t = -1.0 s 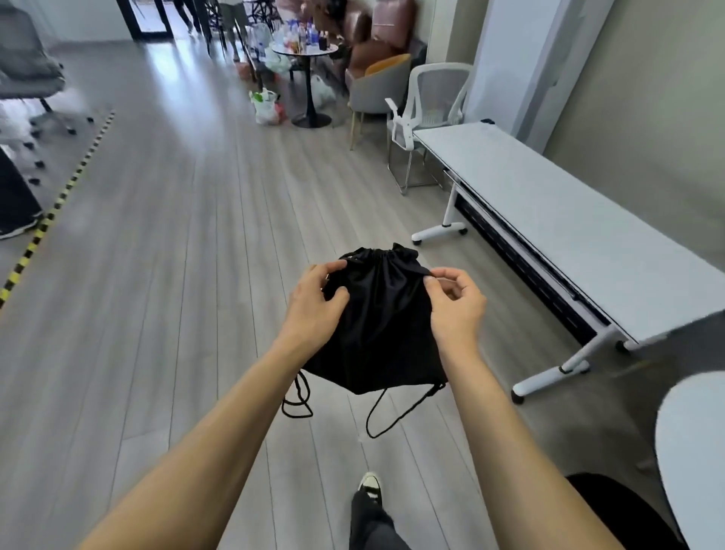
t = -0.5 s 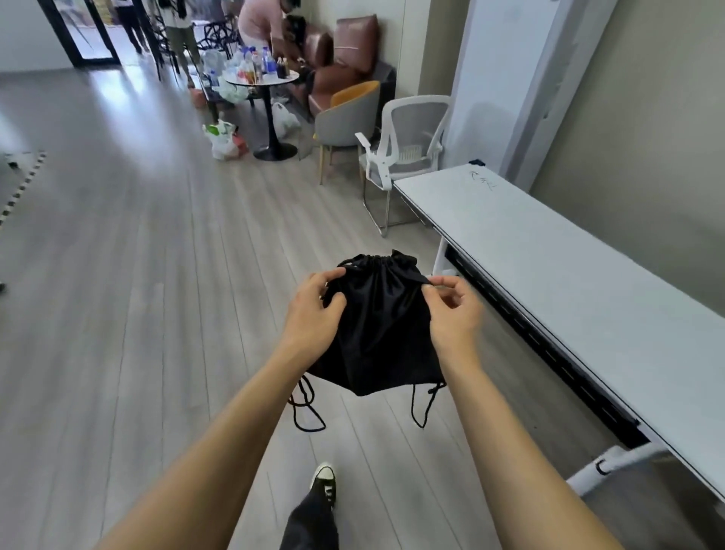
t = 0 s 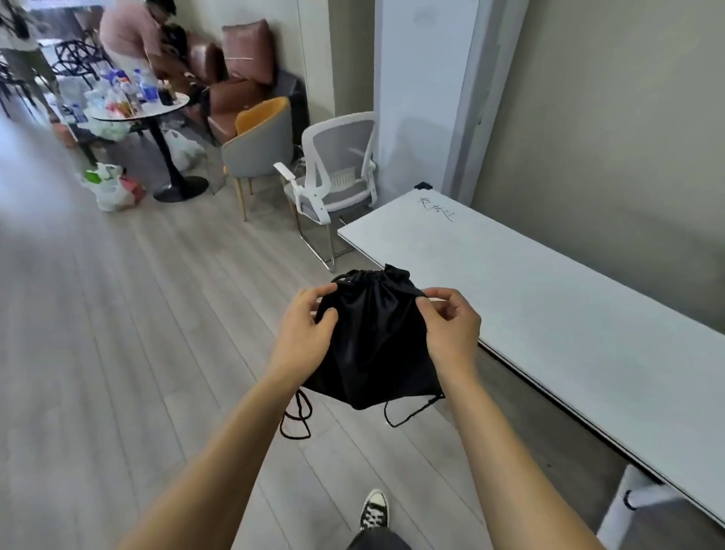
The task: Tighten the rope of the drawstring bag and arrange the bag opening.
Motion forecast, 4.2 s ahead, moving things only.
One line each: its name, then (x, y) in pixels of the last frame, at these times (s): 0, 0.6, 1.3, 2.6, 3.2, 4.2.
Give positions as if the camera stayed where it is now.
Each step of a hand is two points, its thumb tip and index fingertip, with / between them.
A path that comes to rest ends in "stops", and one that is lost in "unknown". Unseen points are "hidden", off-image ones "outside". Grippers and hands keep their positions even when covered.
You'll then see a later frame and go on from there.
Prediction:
black drawstring bag: (373, 337) (390, 208) (451, 208) (452, 238) (451, 217) (454, 234)
left hand: (334, 304)/(341, 283) (364, 187)/(374, 178) (448, 183)/(459, 179) (394, 257)/(390, 257) (434, 206)/(436, 209) (411, 215)/(407, 218)
right hand: (422, 296)/(423, 292) (419, 195)/(420, 192) (503, 179)/(504, 179) (431, 293)/(437, 303) (486, 299)/(486, 305) (489, 258)/(496, 254)

